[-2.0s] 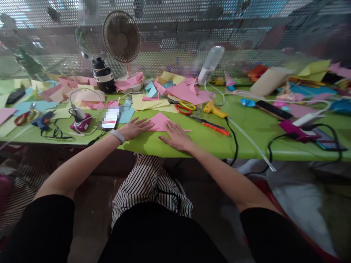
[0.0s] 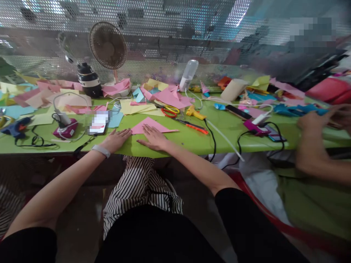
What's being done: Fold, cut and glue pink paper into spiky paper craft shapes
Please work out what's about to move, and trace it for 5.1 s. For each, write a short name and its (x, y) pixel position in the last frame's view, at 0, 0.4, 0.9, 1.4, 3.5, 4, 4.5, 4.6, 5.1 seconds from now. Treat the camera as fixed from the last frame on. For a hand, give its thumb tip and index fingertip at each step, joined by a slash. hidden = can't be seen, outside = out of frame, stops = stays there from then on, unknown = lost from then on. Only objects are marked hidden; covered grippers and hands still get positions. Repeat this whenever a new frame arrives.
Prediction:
folded pink paper triangle: (149, 125) (149, 127) (148, 127) (150, 123) (150, 126) (148, 126) (147, 126) (148, 122) (146, 109)
left hand: (122, 140)/(133, 133) (121, 140)/(132, 133) (124, 128)/(127, 123) (153, 133)/(144, 136) (129, 137)/(120, 138) unknown
right hand: (137, 141)/(142, 127) (165, 140)/(170, 128) (164, 128)/(169, 122) (151, 134)/(158, 135) (173, 135)/(184, 134) (170, 128)/(171, 128) (156, 133)/(160, 132) (153, 128)/(157, 129) (148, 119)/(144, 118)

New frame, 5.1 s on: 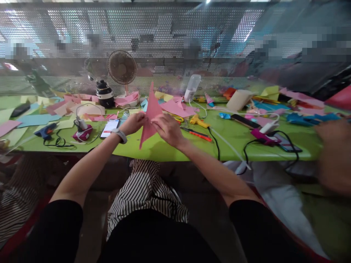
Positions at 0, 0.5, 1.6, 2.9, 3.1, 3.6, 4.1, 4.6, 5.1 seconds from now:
folded pink paper triangle: (151, 115) (149, 139) (150, 149) (151, 122) (152, 130) (152, 120) (150, 121) (148, 120) (148, 118)
left hand: (149, 120)/(145, 125) (150, 132)/(149, 135) (150, 138)/(149, 142) (145, 121)/(145, 119) (143, 127)/(146, 125) (148, 120)/(144, 113) (148, 123)/(145, 122) (145, 120)/(144, 121) (143, 121)/(143, 117)
right hand: (152, 124)/(149, 123) (153, 128)/(154, 131) (155, 139)/(153, 141) (163, 119)/(161, 117) (165, 126)/(160, 126) (162, 112)/(156, 118) (154, 117)/(156, 119) (154, 120)/(156, 119) (156, 120)/(158, 119)

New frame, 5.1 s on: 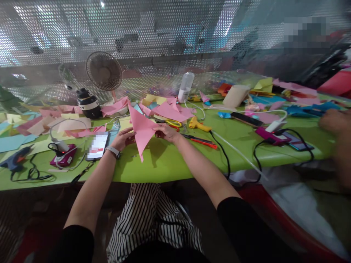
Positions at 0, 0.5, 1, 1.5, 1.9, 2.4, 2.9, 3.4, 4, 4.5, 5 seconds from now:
folded pink paper triangle: (142, 130) (144, 137) (142, 130) (143, 130) (143, 130) (144, 139) (144, 131) (144, 131) (145, 131) (145, 134) (147, 135)
left hand: (136, 134)/(136, 128) (136, 134)/(135, 131) (138, 132)/(137, 133) (138, 134)/(136, 132) (137, 136)/(136, 132) (137, 134)/(137, 132) (136, 129)/(136, 128) (137, 128)/(137, 128) (142, 132)/(140, 133) (143, 134)/(141, 135) (145, 136)/(143, 137)
right hand: (151, 131)/(153, 129) (155, 129)/(153, 126) (154, 130)/(155, 128) (154, 130)/(155, 129) (155, 130)/(155, 128) (156, 130)/(153, 127) (144, 134)/(145, 136) (142, 138)/(143, 136) (144, 131)/(147, 132) (148, 125)/(150, 126) (151, 122)/(153, 124)

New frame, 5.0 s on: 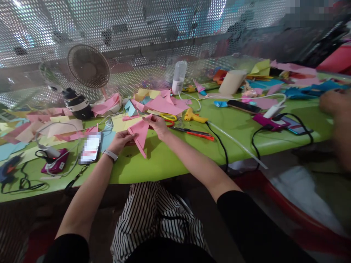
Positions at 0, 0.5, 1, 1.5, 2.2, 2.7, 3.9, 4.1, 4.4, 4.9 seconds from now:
folded pink paper triangle: (140, 134) (140, 134) (140, 134) (139, 135) (139, 135) (140, 139) (142, 141) (142, 141) (142, 141) (141, 146)
right hand: (142, 119)/(146, 121) (144, 116)/(149, 122) (144, 116)/(150, 122) (143, 118)/(148, 123) (145, 115)/(152, 124) (141, 119)/(150, 128) (136, 130)/(140, 128) (138, 128)/(141, 127) (143, 121)/(147, 124) (137, 129)/(141, 132)

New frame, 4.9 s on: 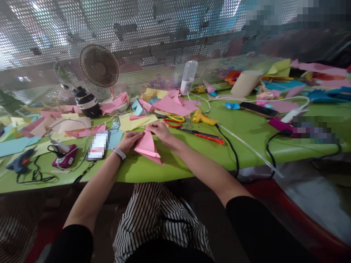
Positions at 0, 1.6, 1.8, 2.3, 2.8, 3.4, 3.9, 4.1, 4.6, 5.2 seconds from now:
folded pink paper triangle: (147, 145) (157, 136) (152, 136) (144, 128) (144, 129) (139, 124) (140, 136) (138, 138) stops
red and yellow handled scissors: (173, 119) (173, 119) (173, 119) (173, 119) (173, 119) (173, 119) (173, 119) (173, 119) (170, 120) (184, 121)
left hand: (146, 134)/(142, 140) (143, 139)/(145, 126) (144, 134)/(143, 131) (138, 131)/(137, 133) (137, 132)/(136, 134) unknown
right hand: (144, 128)/(147, 131) (158, 119)/(162, 122) (157, 118)/(160, 122) (150, 123)/(152, 122) (151, 124)/(152, 124) (155, 125)/(154, 129) (162, 132)/(164, 137) (176, 126)/(175, 126) (177, 127)/(175, 123) (187, 124)/(199, 120)

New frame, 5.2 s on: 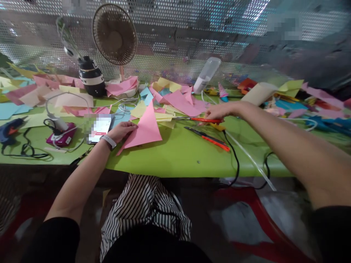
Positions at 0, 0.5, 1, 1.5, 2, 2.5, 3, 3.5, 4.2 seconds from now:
red and yellow handled scissors: (200, 120) (217, 122) (211, 135) (203, 154) (196, 143) (198, 138) (198, 136) (191, 138) (192, 139)
right hand: (196, 123)/(210, 121) (206, 127)/(227, 124) unknown

